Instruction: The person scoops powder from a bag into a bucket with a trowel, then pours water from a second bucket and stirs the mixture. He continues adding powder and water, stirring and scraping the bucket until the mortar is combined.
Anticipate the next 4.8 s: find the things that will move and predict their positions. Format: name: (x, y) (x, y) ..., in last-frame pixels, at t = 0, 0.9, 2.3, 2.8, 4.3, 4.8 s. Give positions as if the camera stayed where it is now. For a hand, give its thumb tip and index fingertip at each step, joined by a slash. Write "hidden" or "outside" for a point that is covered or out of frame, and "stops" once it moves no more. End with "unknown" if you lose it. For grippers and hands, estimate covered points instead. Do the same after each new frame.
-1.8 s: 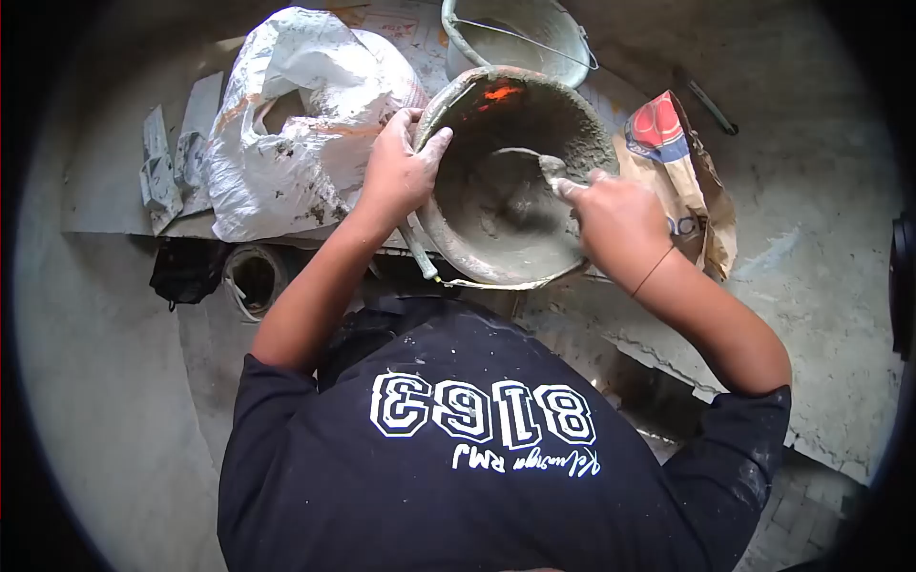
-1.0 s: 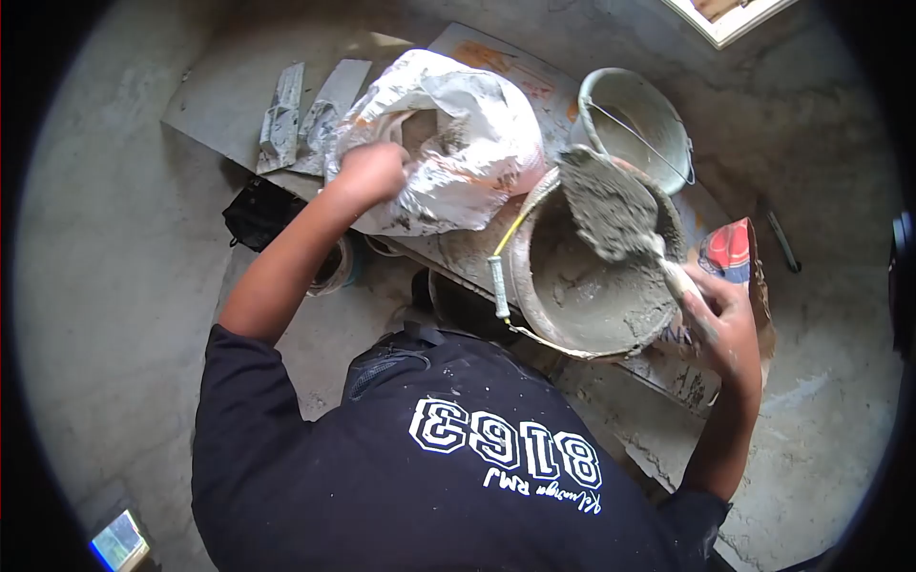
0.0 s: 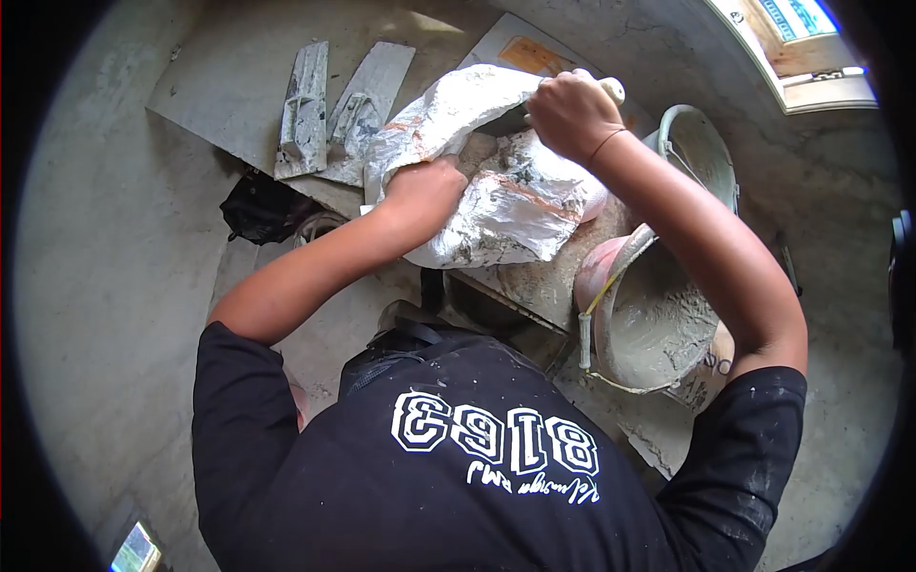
mortar-coated trowel: (515, 120) (514, 150) (575, 154) (699, 255) (703, 325) (679, 288)
left hand: (440, 195)/(445, 196) (444, 171)/(461, 170) (508, 75)/(539, 17) (551, 90)/(552, 72) (641, 290)/(625, 263) (639, 291)/(624, 265)
right hand: (540, 115)/(563, 119) (530, 146)/(546, 139) (623, 166)/(621, 184) (722, 319)/(711, 292) (697, 374)/(706, 350) (672, 327)/(669, 325)

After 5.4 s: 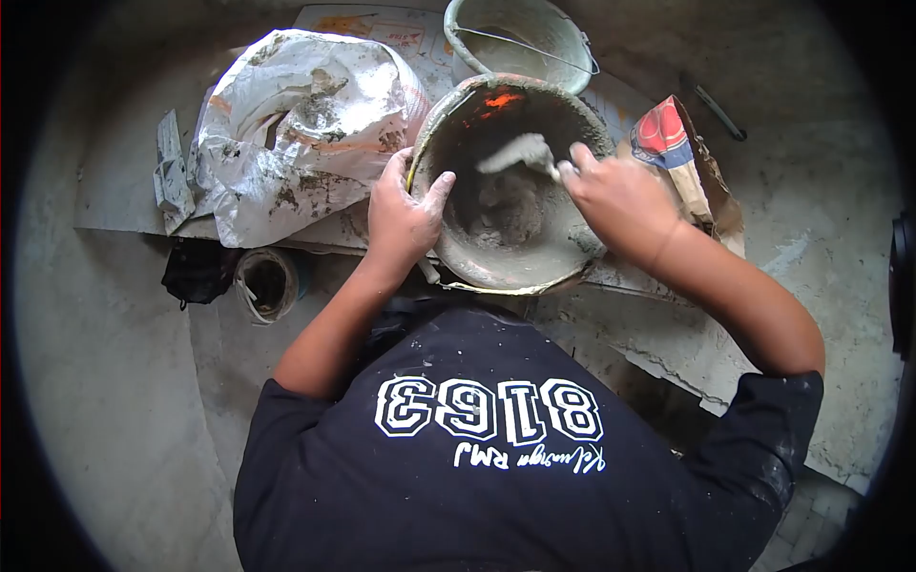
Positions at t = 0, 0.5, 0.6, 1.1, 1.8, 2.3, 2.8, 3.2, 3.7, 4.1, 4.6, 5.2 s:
mortar-coated trowel: (532, 154) (537, 212) (520, 233) (553, 155) (552, 196) (549, 196) (538, 151) (508, 213) (545, 148) (545, 228) (534, 214) (553, 174)
right hand: (584, 196)/(587, 198) (570, 239)/(582, 236) (531, 248)/(548, 262) (573, 211)/(583, 202) (610, 216)/(577, 199) (583, 241)/(587, 237) (571, 202)/(558, 174) (553, 242)/(555, 240) (586, 195)/(577, 178) (608, 262)/(607, 257) (579, 262)/(577, 253) (576, 211)/(582, 213)

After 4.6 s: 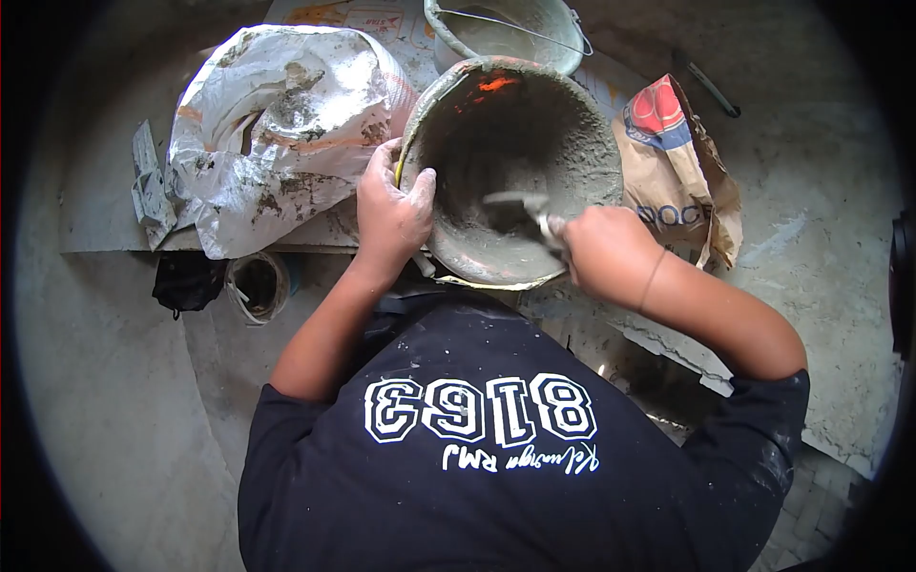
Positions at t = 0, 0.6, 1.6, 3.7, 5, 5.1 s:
mortar-coated trowel: (531, 204) (548, 161) (570, 147) (498, 210) (587, 169) (593, 183)
mortar-coated orange mixing bucket: (511, 172) (506, 171) (514, 172) (507, 171) (528, 177) (530, 175)
left hand: (428, 169)/(417, 144) (431, 167)/(419, 141) (441, 155)/(429, 137) (434, 157)/(424, 137) (443, 156)/(431, 133) (442, 157)/(430, 134)
right hand: (580, 253)/(577, 243) (575, 199)/(580, 200) (607, 207)/(596, 171) (547, 234)/(540, 224) (641, 237)/(632, 209) (649, 252)/(629, 228)

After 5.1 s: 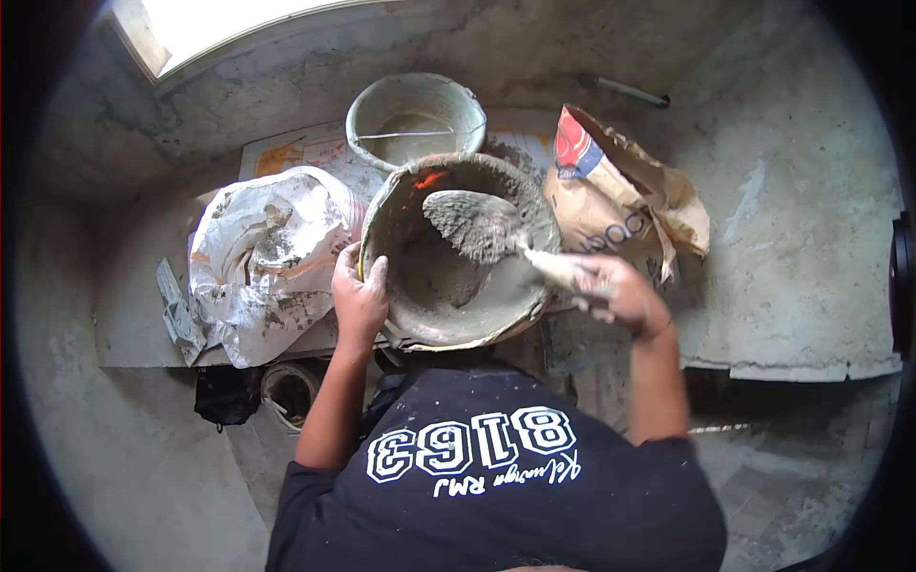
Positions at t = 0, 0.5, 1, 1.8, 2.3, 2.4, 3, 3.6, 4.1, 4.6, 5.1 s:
mortar-coated trowel: (504, 237) (555, 229) (539, 276) (532, 276) (540, 287) (544, 294) (586, 295) (567, 236) (461, 219) (466, 263) (478, 251)
left hand: (383, 258)/(371, 242) (383, 259)/(372, 245) (393, 234)/(375, 227) (396, 238)/(376, 236) (390, 233)/(378, 231) (390, 234)/(378, 233) (391, 233)/(374, 231) (367, 236)/(358, 220) (369, 233)/(358, 221) stops
right hand: (573, 276)/(556, 262) (589, 300)/(593, 265) (579, 294)/(584, 275) (562, 294)/(563, 278) (566, 308)/(568, 291) (570, 315)/(572, 299) (583, 337)/(588, 321) (598, 291)/(602, 260) (487, 259)/(500, 252) (509, 268)/(517, 268) (502, 271)/(510, 273)

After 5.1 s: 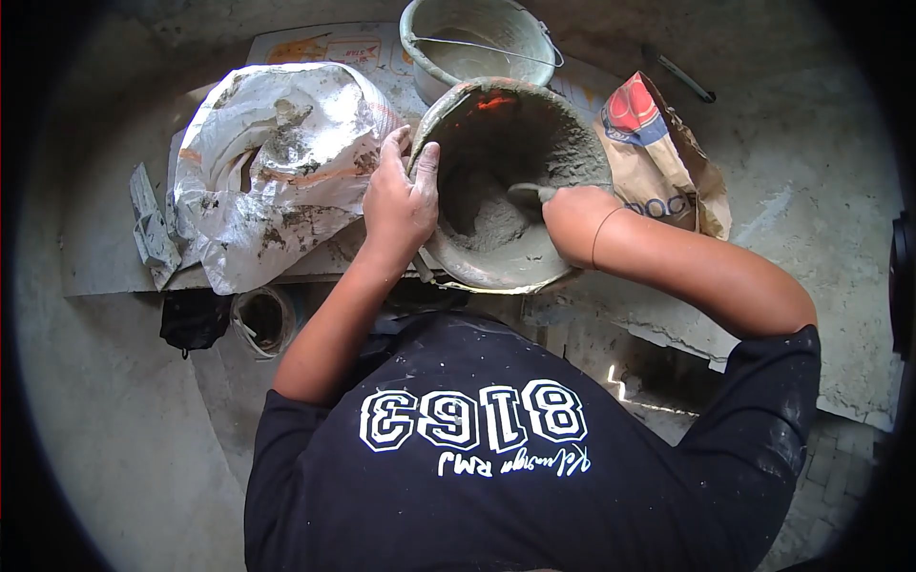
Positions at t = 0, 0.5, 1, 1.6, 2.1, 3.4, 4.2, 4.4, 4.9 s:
mortar-coated trowel: (535, 193) (525, 169) (494, 179) (534, 163) (527, 179) (538, 165) (589, 190) (618, 187) (626, 194)
right hand: (559, 221)/(564, 223) (548, 195)/(551, 199) (535, 221)/(532, 215) (562, 207)/(559, 202) (560, 224)/(558, 209) (587, 203)/(585, 202) (628, 257)/(621, 226) (646, 263)/(650, 228) (659, 253)/(658, 222)

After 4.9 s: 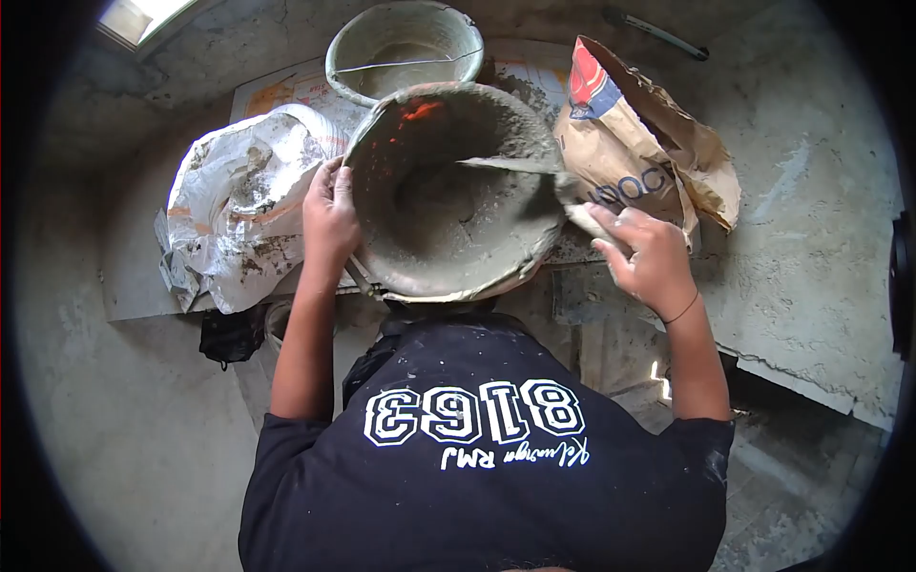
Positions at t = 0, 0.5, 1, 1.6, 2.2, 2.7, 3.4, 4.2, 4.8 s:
mortar-coated trowel: (551, 177) (579, 136) (569, 167) (748, 159) (660, 131) (643, 158) (645, 176) (675, 150) (689, 152)
mortar-coated orange mixing bucket: (452, 193) (454, 193) (456, 193) (450, 184) (450, 184) (450, 184) (450, 184) (450, 184) (430, 194)
left hand: (341, 168)/(344, 160) (342, 164)/(345, 157) (352, 162)/(348, 148) (510, 126)/(507, 88) (646, 157)/(655, 152) (648, 158)/(652, 154) (645, 163)/(653, 155) (583, 172)/(600, 131) (345, 207)/(301, 196)
right hand: (606, 242)/(597, 203) (627, 224)/(625, 184) (623, 248)/(606, 217) (766, 215)/(759, 200) (672, 155)/(676, 156) (655, 178)/(663, 185) (658, 178)/(651, 184) (712, 171)/(698, 173) (727, 177)/(715, 180)

